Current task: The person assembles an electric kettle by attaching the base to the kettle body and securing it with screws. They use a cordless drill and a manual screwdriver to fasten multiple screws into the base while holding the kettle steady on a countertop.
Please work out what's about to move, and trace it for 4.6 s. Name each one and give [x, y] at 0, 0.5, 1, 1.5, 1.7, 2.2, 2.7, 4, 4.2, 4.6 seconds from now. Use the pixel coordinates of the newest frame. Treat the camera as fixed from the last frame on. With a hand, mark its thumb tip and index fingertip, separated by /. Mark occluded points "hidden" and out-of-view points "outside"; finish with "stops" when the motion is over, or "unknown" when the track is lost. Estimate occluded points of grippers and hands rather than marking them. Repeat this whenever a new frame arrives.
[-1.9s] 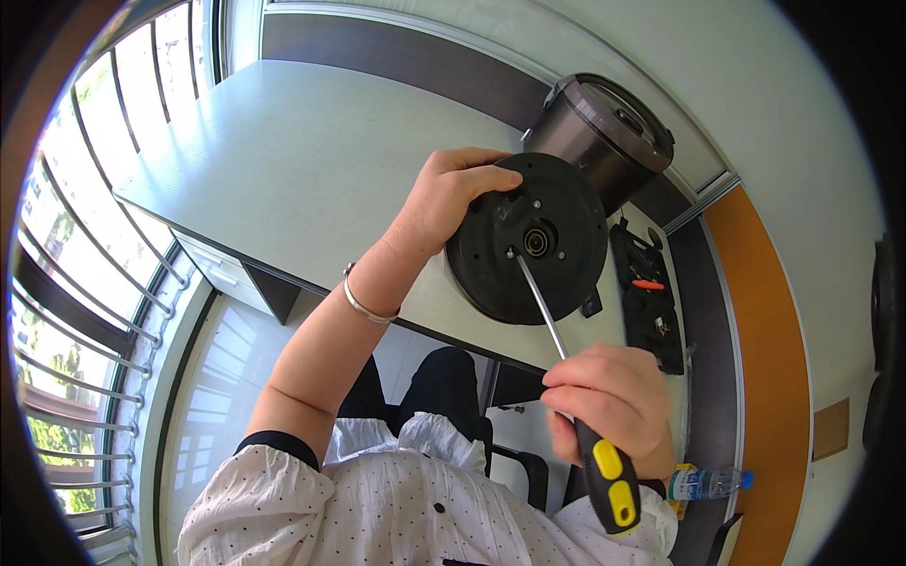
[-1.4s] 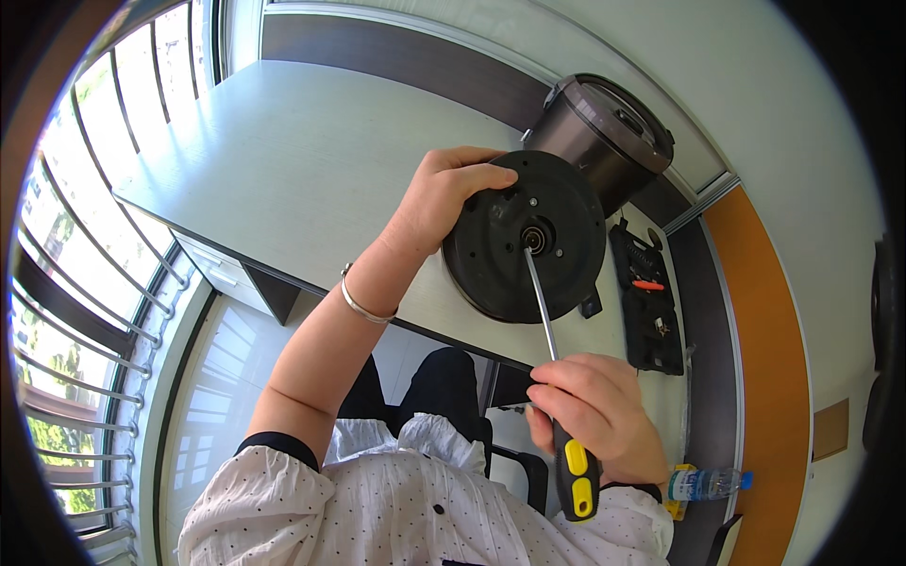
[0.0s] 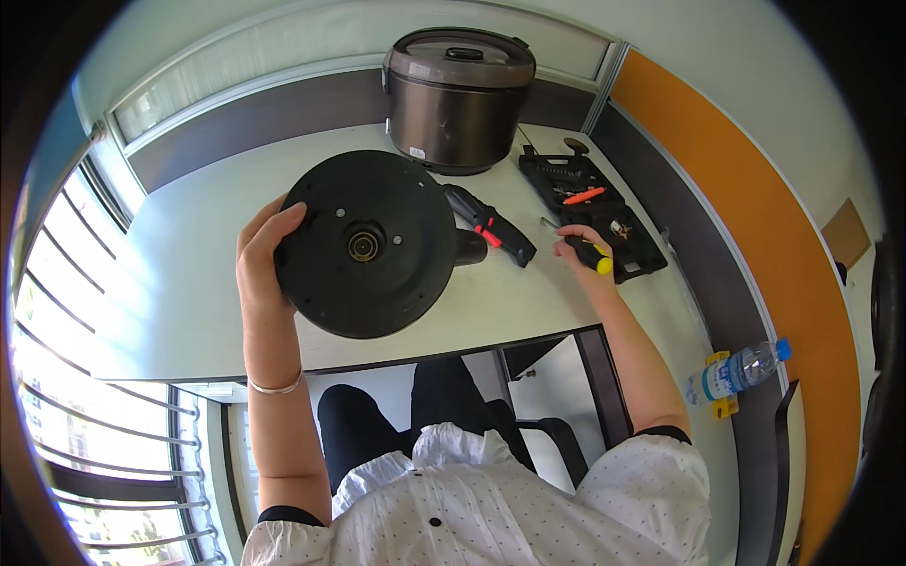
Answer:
electric kettle with round black base: [367, 243] [371, 247] [372, 247] [371, 252] [377, 254] [383, 251] stops
black and yellow screwdriver: [578, 246] [558, 265] [574, 266] [574, 266] [574, 266] [574, 266] [574, 266] hidden hidden hidden
left hand: [289, 211]/[315, 193] [294, 219]/[319, 193] [298, 218]/[320, 196] [297, 222]/[321, 200] [303, 225]/[330, 202] [314, 222]/[339, 197] [320, 221]/[340, 194] [342, 205]/[354, 185] stops
right hand: [560, 247]/[561, 236] [555, 279]/[537, 269] [549, 249]/[539, 241] [481, 197]/[465, 187] [478, 195]/[468, 191] [485, 190]/[480, 187] [490, 200]/[490, 200] [392, 272]/[383, 266] [388, 277]/[376, 267] [397, 276]/[382, 261]

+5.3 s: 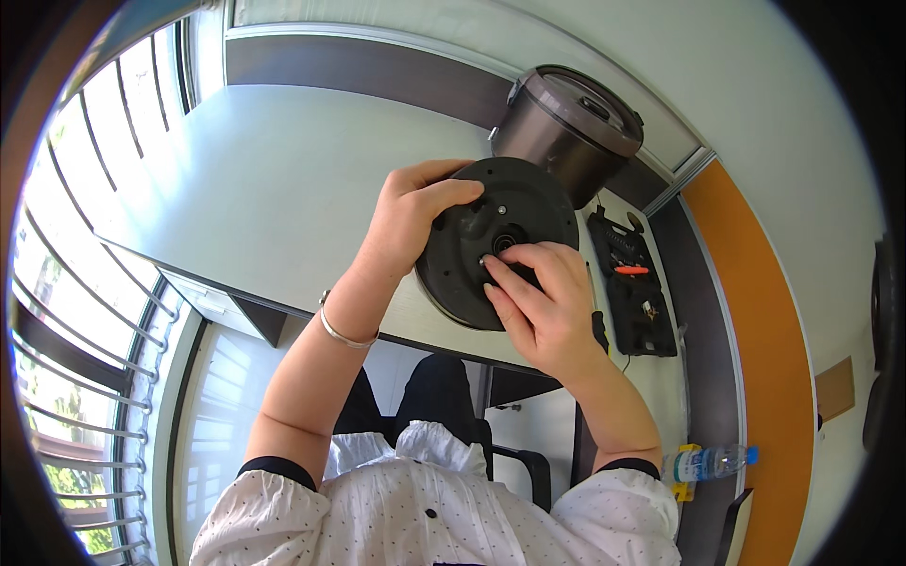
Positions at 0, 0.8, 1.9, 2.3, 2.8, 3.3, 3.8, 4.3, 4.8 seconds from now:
black and yellow screwdriver: hidden [596, 326] [627, 357] [618, 355] [621, 344] [623, 333] [627, 296] [620, 268] [633, 256]
small silver screw: [483, 260] [464, 252] [492, 262] [482, 260] [482, 262] [481, 261] [479, 262] [480, 261] [493, 263]
left hand: [471, 184]/[482, 174] [452, 174]/[465, 167] [476, 183]/[484, 173] [472, 182]/[480, 173] unknown
right hand: [494, 292]/[495, 263] [609, 332]/[593, 323] [634, 385]/[636, 360] [621, 384]/[624, 356] [623, 360]/[633, 336] [617, 351]/[636, 316] [601, 299]/[650, 275] [595, 290]/[631, 249] [583, 261]/[615, 225]

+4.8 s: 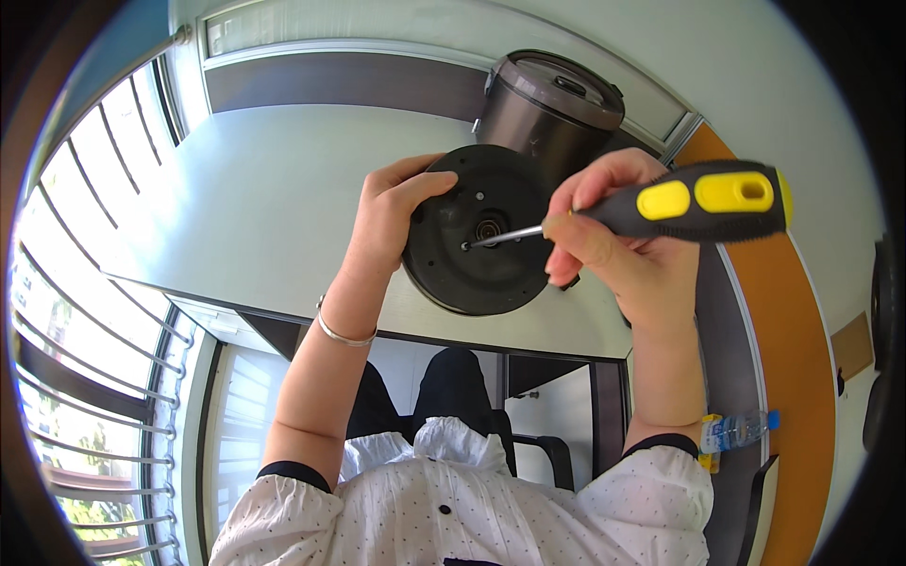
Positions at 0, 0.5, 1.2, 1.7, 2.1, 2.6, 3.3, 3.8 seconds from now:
right hand: [553, 233]/[582, 193] [558, 238]/[597, 209] [581, 229]/[578, 184] [541, 273]/[566, 214] [548, 224]/[585, 206] [571, 228]/[575, 206] [551, 232]/[567, 213] [568, 239]/[569, 202]

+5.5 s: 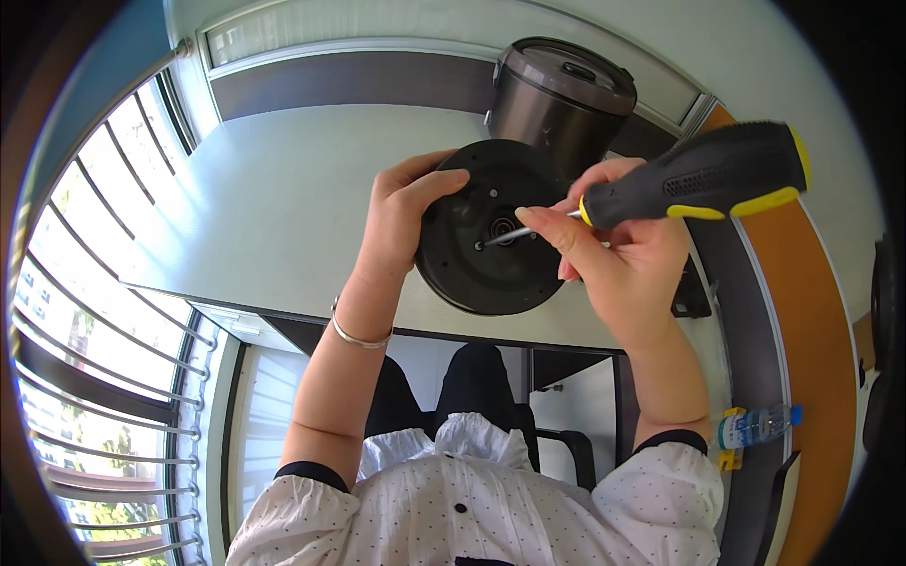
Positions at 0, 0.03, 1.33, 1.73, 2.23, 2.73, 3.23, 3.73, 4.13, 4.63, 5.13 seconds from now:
electric kettle with round black base: [495, 226] [494, 226] [499, 229] [491, 227] [478, 240] [458, 247] [473, 253] [475, 248] stops
black and yellow screwdriver: [603, 205] [604, 209] [629, 278] [652, 323] [574, 443] [577, 471] [582, 409] [564, 403] [555, 403] [552, 406] [548, 411]
small silver screw: [478, 246] [478, 244] [482, 248] [468, 247] [452, 265] [435, 279] [458, 283] stops
left hand: [457, 172]/[468, 160] [455, 171]/[466, 159] [462, 174]/[471, 162] [440, 177]/[455, 160] [419, 196]/[437, 172] [394, 223]/[407, 186] [418, 227]/[421, 189] [424, 224]/[428, 187] stops
right hand: [535, 223]/[564, 196] [534, 226]/[565, 199] [550, 259]/[566, 263] [585, 284]/[602, 285] [528, 415]/[561, 399] [539, 456]/[554, 462] [545, 405]/[548, 392] [516, 402]/[527, 390] [504, 401]/[519, 387] [503, 405]/[519, 389] [498, 407]/[518, 392]

